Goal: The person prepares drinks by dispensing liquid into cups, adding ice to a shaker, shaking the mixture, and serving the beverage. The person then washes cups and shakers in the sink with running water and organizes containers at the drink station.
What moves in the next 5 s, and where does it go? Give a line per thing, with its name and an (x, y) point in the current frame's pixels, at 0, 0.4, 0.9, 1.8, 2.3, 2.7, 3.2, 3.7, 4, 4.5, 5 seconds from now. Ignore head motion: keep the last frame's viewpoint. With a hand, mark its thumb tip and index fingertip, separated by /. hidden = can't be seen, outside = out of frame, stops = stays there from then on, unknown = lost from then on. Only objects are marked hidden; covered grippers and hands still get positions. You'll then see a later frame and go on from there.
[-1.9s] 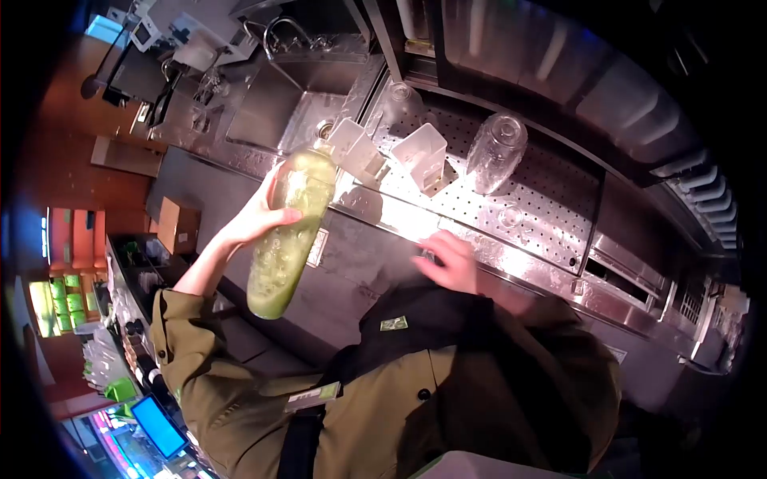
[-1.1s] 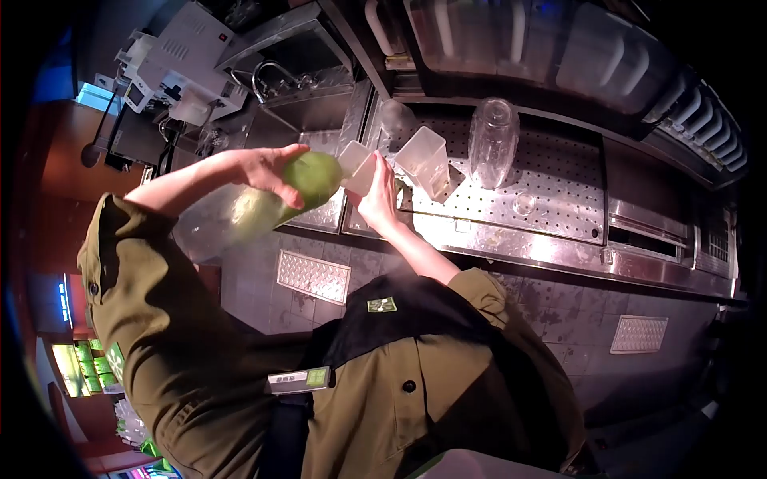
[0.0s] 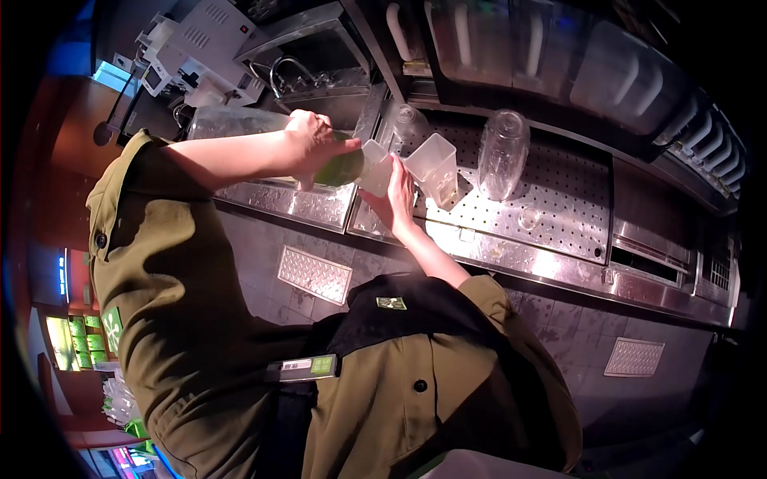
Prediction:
clear cocktail shaker body with green drink: (249, 134) (252, 128) (251, 133) (243, 133) (243, 135) (250, 129) (259, 123) (263, 119) (261, 119) (265, 113) (266, 112)
square frosted plastic cup: (434, 170) (434, 170) (432, 170) (436, 139) stops
left hand: (301, 191)/(357, 142) (324, 159)/(360, 147) (318, 155)/(356, 143) (300, 165)/(353, 137) (292, 179)/(355, 138) unknown
right hand: (363, 192)/(396, 152) (363, 193)/(398, 152) (420, 200)/(463, 172) (361, 191)/(394, 151) (370, 197)/(400, 162) (376, 196)/(389, 167) (372, 193)/(398, 163) (376, 194)/(395, 163) stops

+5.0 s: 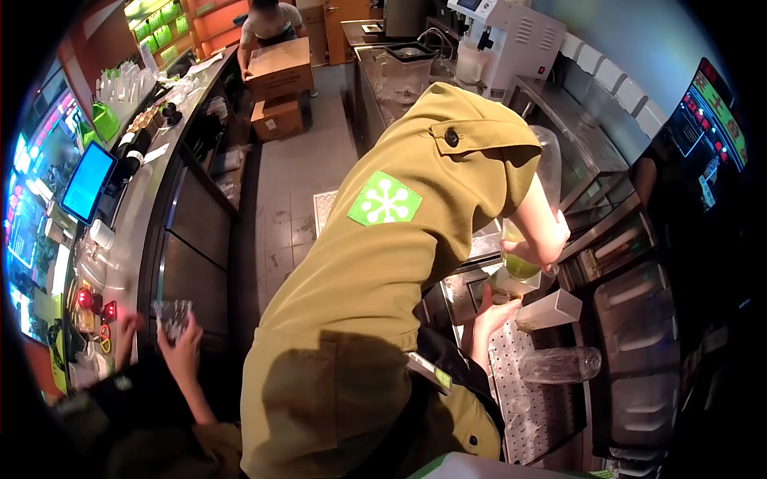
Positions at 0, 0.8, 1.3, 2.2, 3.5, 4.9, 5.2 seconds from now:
clear cocktail shaker body with green drink: (543, 177) (521, 172) (517, 168) (508, 170) (473, 202) hidden hidden
domed shaker strainer lid: (523, 260) (548, 269) (547, 267) (547, 271) (544, 267) outside hidden
left hand: (527, 260)/(549, 271) (493, 239)/(544, 264) (488, 240)/(544, 261) (485, 241)/(544, 256) (472, 246)/(538, 234) unknown
right hand: (488, 286)/(520, 290) (486, 289)/(521, 293) (488, 288)/(522, 293) (486, 288)/(522, 293) (494, 304)/(532, 302) outside unknown

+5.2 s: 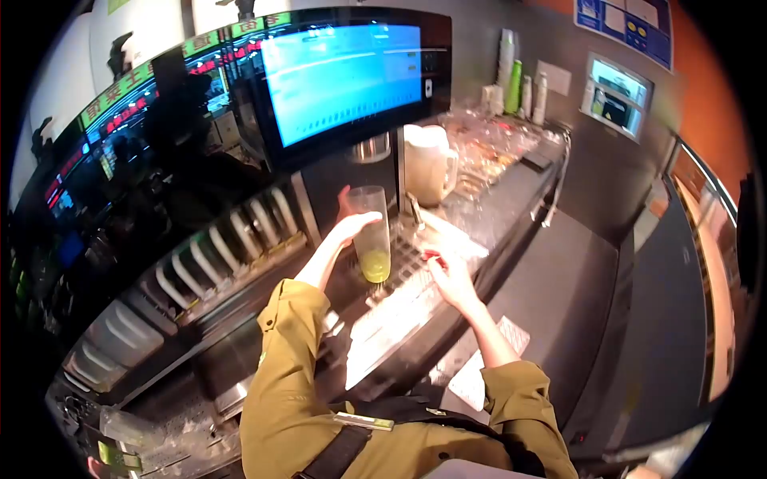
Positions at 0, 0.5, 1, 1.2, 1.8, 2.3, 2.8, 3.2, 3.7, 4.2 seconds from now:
clear cocktail shaker body with green drink: (372, 236) (373, 185) (370, 194) (373, 191) (377, 213) (378, 211) (377, 215) (375, 214) (377, 221) (377, 221)
left hand: (380, 217)/(348, 186) (390, 177)/(356, 151) (381, 186)/(359, 167) (384, 183)/(352, 157) (392, 212)/(352, 199) (396, 209)/(354, 197) (392, 212)/(352, 202) (389, 216)/(350, 209) outside/(352, 478) outside
right hand: (429, 262)/(426, 250) (428, 82)/(435, 69) (436, 243)/(435, 229) (439, 265)/(438, 250) (441, 266)/(440, 256) (441, 267)/(439, 261) (442, 266)/(440, 259) (443, 267)/(439, 260) (381, 294)/(372, 285) (116, 434)/(102, 404)

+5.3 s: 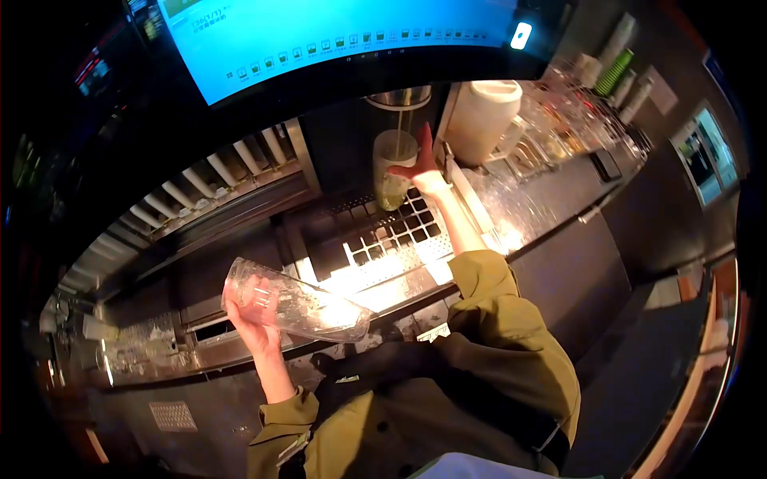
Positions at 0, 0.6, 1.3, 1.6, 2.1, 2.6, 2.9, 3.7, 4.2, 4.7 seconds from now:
clear cocktail shaker body: (295, 302) (256, 344) (234, 407) (237, 417) (231, 420) (227, 420) stops
left hand: (223, 302)/(232, 282) (203, 368)/(191, 356) (199, 429)/(191, 437) (204, 444)/(199, 457) (202, 441)/(198, 456) (198, 440)/(196, 456) (195, 436)/(193, 453) stops
right hand: (387, 170)/(427, 123) (375, 161)/(413, 136) (374, 158)/(410, 136) (373, 157)/(409, 135) (375, 158)/(415, 134) stops

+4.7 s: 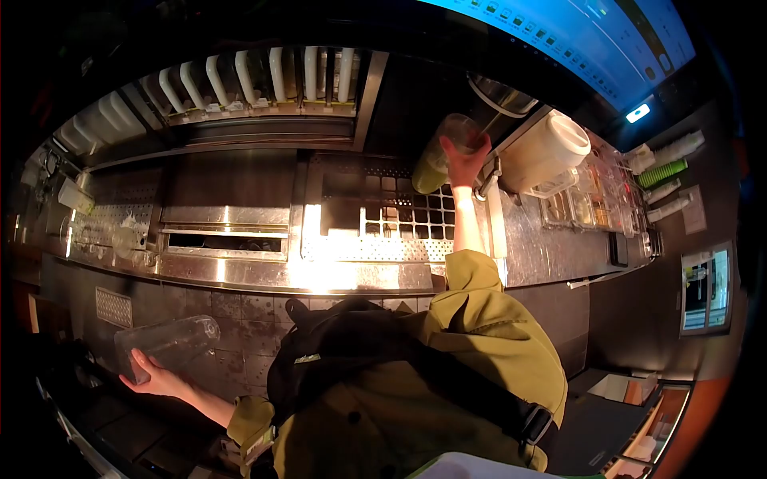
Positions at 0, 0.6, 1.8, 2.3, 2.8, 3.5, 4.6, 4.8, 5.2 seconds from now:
clear cocktail shaker body with green drink: (445, 152) (444, 153) (147, 177) (107, 193) stops
clear cocktail shaker body: (167, 346) (167, 348) (164, 352) (150, 336) (403, 171) (463, 137) (450, 148) stops
left hand: (135, 350)/(123, 373) (136, 353)/(125, 376) (140, 358)/(124, 376) (132, 340)/(113, 348) (424, 159)/(409, 98) (498, 138)/(486, 94) (474, 167)/(438, 117) stops
right hand: (441, 139)/(483, 132) (441, 139)/(483, 134) (130, 182)/(140, 134) (88, 202)/(100, 162) (543, 156)/(592, 161) (610, 215)/(625, 215) (450, 260)/(460, 252) stops

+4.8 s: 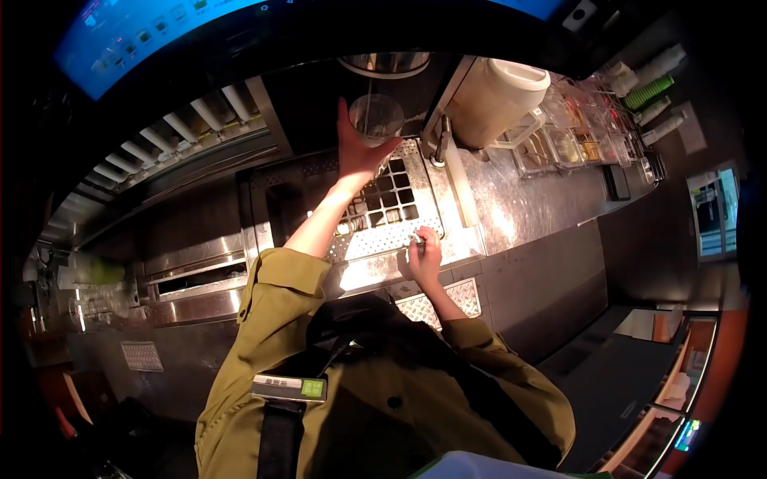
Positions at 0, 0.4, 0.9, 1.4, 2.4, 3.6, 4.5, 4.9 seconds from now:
clear cocktail shaker body with green drink: (96, 269) (96, 269) (96, 269) (96, 269) (97, 269) (63, 387) hidden (114, 473)
domed shaker strainer lid: (113, 310) (113, 310) (113, 310) (113, 310) (69, 257) (82, 401) hidden hidden
clear cocktail shaker body: (375, 127) (375, 126) (371, 147) (371, 147) hidden hidden hidden hidden
left hand: (399, 143)/(343, 101) (397, 143)/(341, 100) (252, 222)/(250, 212) (129, 346)/(126, 344) (64, 262)/(58, 258) unknown
right hand: (413, 244)/(421, 232) (413, 244)/(420, 233) (346, 249)/(344, 239) (132, 306)/(127, 294) (76, 274)/(63, 261) (81, 397)/(62, 373) unknown

